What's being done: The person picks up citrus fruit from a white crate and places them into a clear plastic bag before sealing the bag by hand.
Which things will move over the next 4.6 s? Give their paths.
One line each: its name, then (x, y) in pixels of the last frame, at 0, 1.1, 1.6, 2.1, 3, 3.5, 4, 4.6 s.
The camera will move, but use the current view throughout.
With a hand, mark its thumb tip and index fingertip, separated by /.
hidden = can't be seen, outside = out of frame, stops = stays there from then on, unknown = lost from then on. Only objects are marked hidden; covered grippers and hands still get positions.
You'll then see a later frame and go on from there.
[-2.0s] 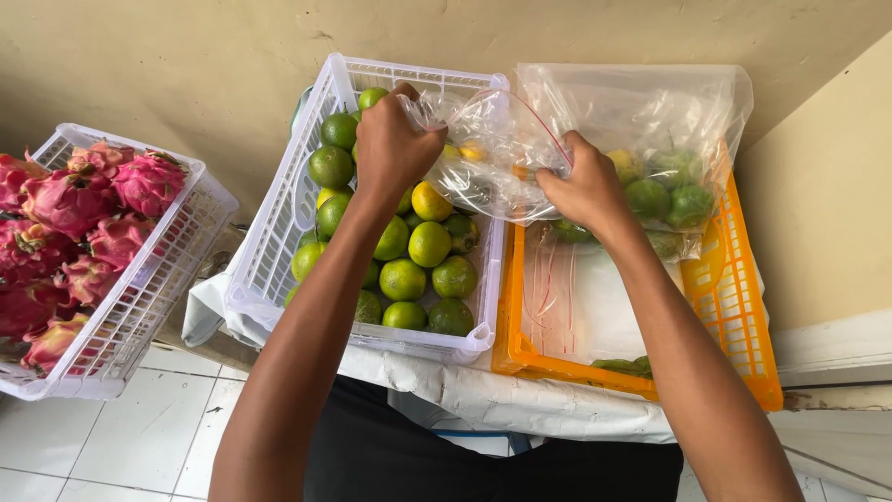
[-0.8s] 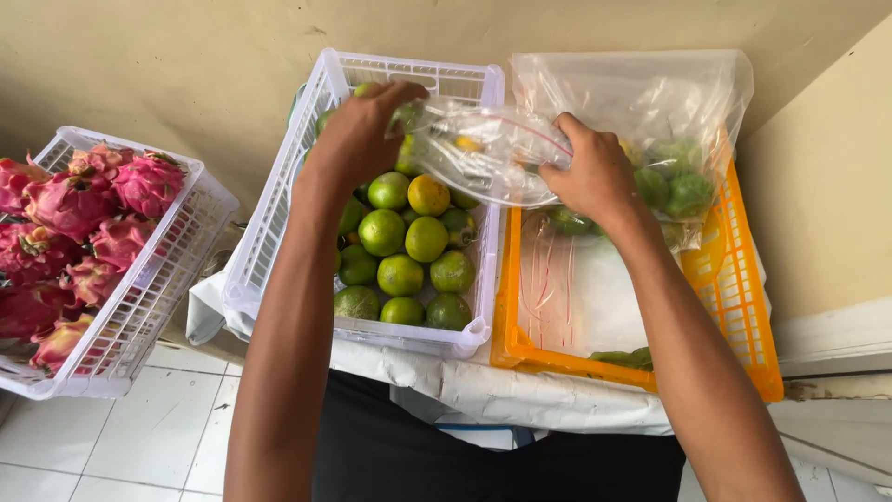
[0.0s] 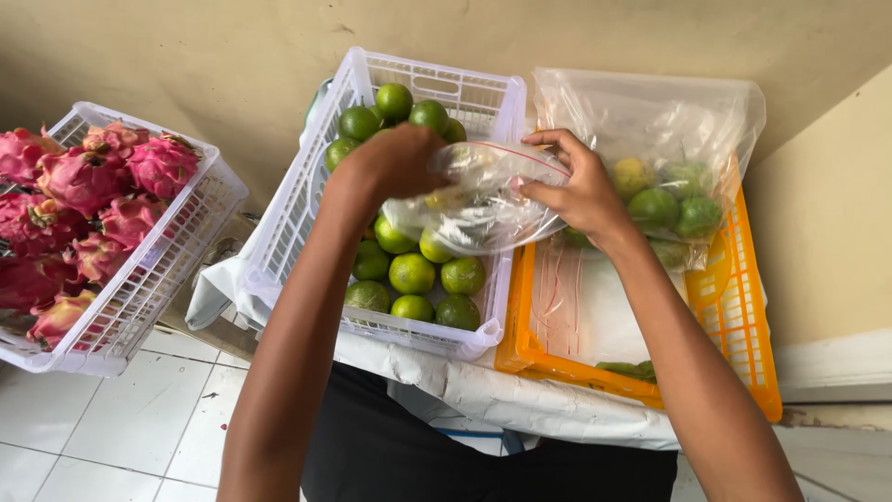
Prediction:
clear zip bag with red seal: (477, 198) (438, 260) (434, 233) (416, 223) (428, 244) (446, 236) (441, 213) (449, 219)
yellow citrus fruit: (440, 199) (440, 193) (491, 108) (431, 138) (457, 128) (456, 190) (458, 189) (458, 197)
left hand: (450, 189)/(451, 172) (408, 277)/(403, 252) (398, 258)/(373, 235) (404, 200)/(381, 187) (465, 213)/(446, 188) (440, 193)/(437, 186) (436, 171)/(444, 162) (438, 177)/(434, 169)
right hand: (521, 192)/(527, 138) (440, 219)/(417, 177) (502, 99)/(479, 66) (394, 179)/(402, 98) (465, 92)/(439, 94) (427, 211)/(448, 176) (431, 189)/(443, 179) (459, 220)/(444, 174)

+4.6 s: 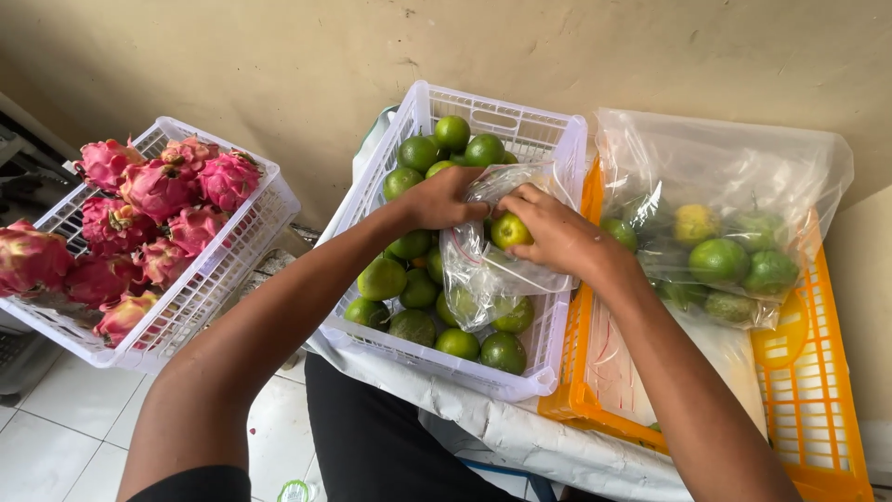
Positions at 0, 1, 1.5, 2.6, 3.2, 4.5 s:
clear zip bag with red seal: (502, 254) (488, 252) (486, 261) (485, 261) (493, 258) (493, 239)
dark green citrus fruit: (418, 153) (418, 153) (413, 153) (459, 143) (540, 216) (495, 237)
left hand: (494, 211)/(490, 202) (488, 211)/(478, 207) (487, 203)/(475, 199) (492, 207)/(477, 203) (491, 204)/(474, 205) (484, 181)/(494, 175)
right hand: (513, 256)/(501, 208) (504, 228)/(512, 215) (423, 158)/(408, 125) (437, 174)/(458, 117) (549, 163)/(534, 188) (471, 252)/(476, 230)

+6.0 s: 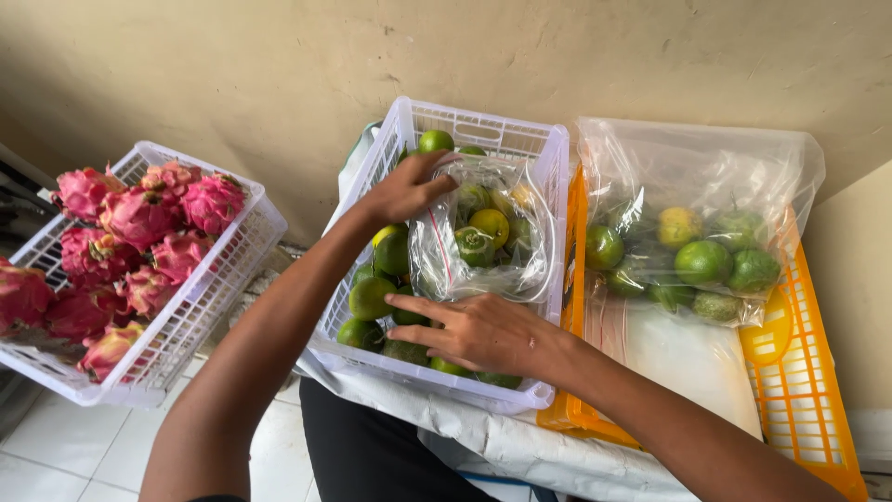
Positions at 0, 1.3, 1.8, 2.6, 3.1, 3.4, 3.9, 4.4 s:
clear zip bag with red seal: (481, 234) (469, 233) (464, 241) (467, 239) (470, 231) (466, 235) (466, 253) (478, 253)
light green citrus fruit with stem: (371, 297) (474, 240) (509, 245) (514, 218) (458, 281) (468, 287) (474, 289) (493, 270)
right hand: (433, 347)/(393, 330) (463, 279)/(462, 215) (483, 268)/(496, 226) (492, 250)/(530, 206) (452, 309)/(446, 265) (460, 319)/(466, 265) (466, 320)/(471, 268) (484, 301)/(475, 254)

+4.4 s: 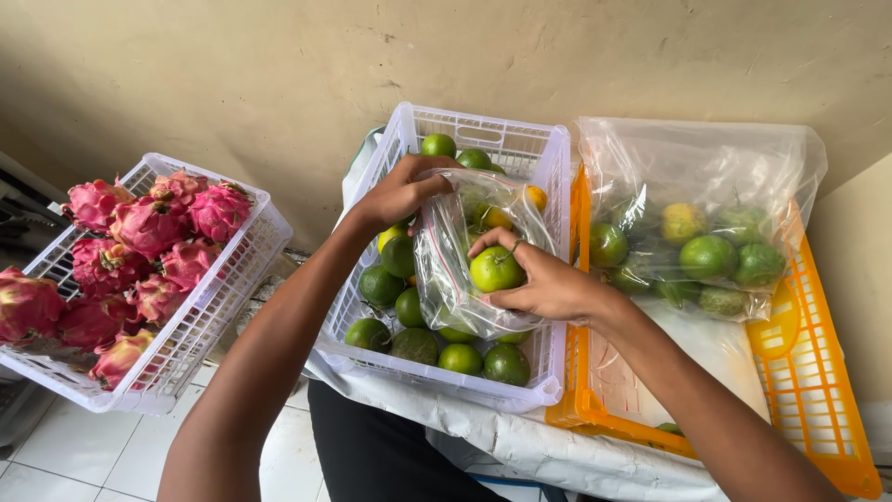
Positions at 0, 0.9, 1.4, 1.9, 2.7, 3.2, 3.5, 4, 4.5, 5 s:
clear zip bag with red seal: (481, 254) (471, 241) (469, 237) (481, 251) (496, 258) (518, 217) (514, 170) (492, 162) (485, 158) (495, 169)
yellow citrus fruit: (498, 222) (498, 222) (498, 222) (498, 222) (528, 233) (535, 208) (538, 196) (552, 206) (547, 236) (545, 247)
dark green citrus fruit: (476, 244) (476, 244) (476, 244) (476, 244) (493, 256) (499, 241) (502, 232) (507, 217) (503, 223) (502, 233)
light green citrus fruit with stem: (496, 271) (458, 294) (458, 302) (458, 302) (456, 303) (494, 285) (470, 228) (455, 211) (441, 215) (438, 218)
left hand: (450, 187)/(471, 177) (436, 173)/(468, 160) (439, 172)/(465, 167) (460, 188)/(476, 187) (477, 227)/(502, 193) (464, 320)/(510, 210) (470, 211)/(490, 189) (419, 145)/(441, 122) (389, 127)/(404, 101) (419, 140)/(415, 83)
right hand: (488, 301)/(478, 255) (487, 292)/(457, 269) (473, 271)/(473, 263) (516, 212)/(543, 164) (543, 209)/(553, 192) (592, 178)/(598, 172) (546, 190)/(573, 170) (572, 169)/(575, 168) (584, 175)/(598, 157) (605, 165)/(611, 146)

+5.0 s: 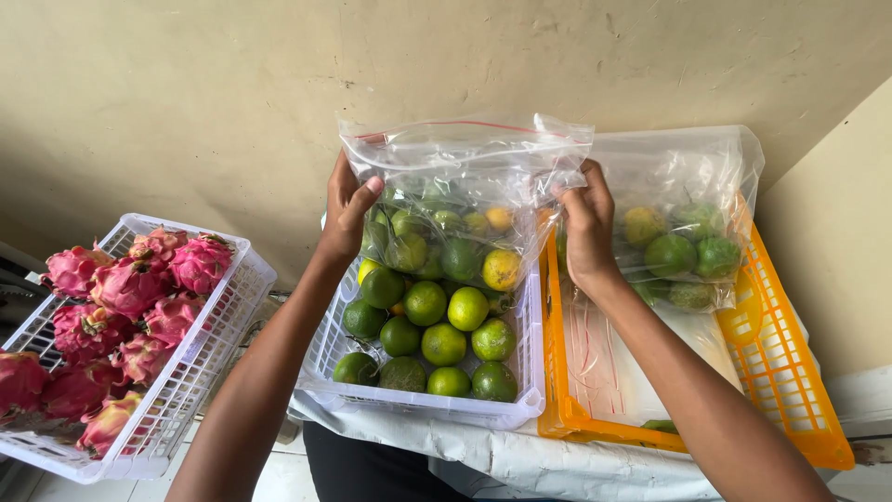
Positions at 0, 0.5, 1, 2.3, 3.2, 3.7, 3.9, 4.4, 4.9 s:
clear zip bag with red seal: (457, 198) (450, 197) (473, 91) (566, 142) (554, 187) (399, 84) (403, 177) (401, 253) (412, 236)
yellow citrus fruit: (502, 269) (507, 273) (522, 282) (654, 307) (622, 309) (514, 200) (464, 255) (462, 268) (461, 266)
dark green citrus fruit: (463, 259) (466, 264) (455, 281) (557, 310) (520, 306) (402, 252) (378, 308) (386, 328) (383, 330)
light green citrus fruit with stem: (406, 251) (406, 255) (366, 289) (481, 320) (462, 328) (339, 285) (327, 334) (343, 346) (335, 348)
left hand: (382, 179)/(373, 127) (365, 126)/(361, 144) outside outside/(335, 27) (397, 184)/(413, 185) (177, 107)/(201, 119) (257, 203)/(267, 203) (244, 248)/(259, 234) (249, 249)/(270, 258)
right hand: (557, 184)/(560, 166) (551, 162)/(556, 153) outside outside/(810, 10) (808, 46)/(765, 58) outside (577, 28)/(561, 45) (511, 224)/(525, 127) (518, 124)/(517, 132)

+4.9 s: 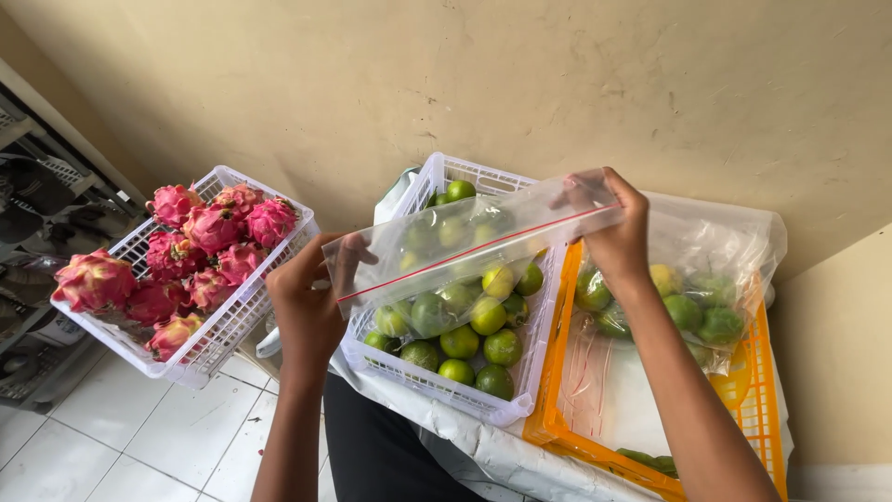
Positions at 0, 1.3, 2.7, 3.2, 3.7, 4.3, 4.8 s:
clear zip bag with red seal: (467, 251) (779, 330) (739, 346) (757, 340) (756, 340) (747, 336) (747, 340)
yellow citrus fruit: (498, 282) (733, 412) (729, 394) hidden hidden hidden hidden
dark green citrus fruit: (431, 314) (673, 390) hidden (659, 372) (659, 372) hidden hidden
light green citrus fruit with stem: (393, 318) (631, 374) (624, 355) stops
left hand: (358, 236)/(367, 244) (711, 230)/(714, 227) (618, 345)/(617, 338) (622, 345)/(620, 337) (624, 343)/(616, 338) (636, 348)/(628, 346) (638, 342)/(630, 336)
right hand: (567, 183)/(564, 188) outside (630, 344)/(637, 343) (641, 349)/(642, 350) (647, 348)/(648, 347) (647, 352)/(645, 351) (655, 348)/(654, 345)

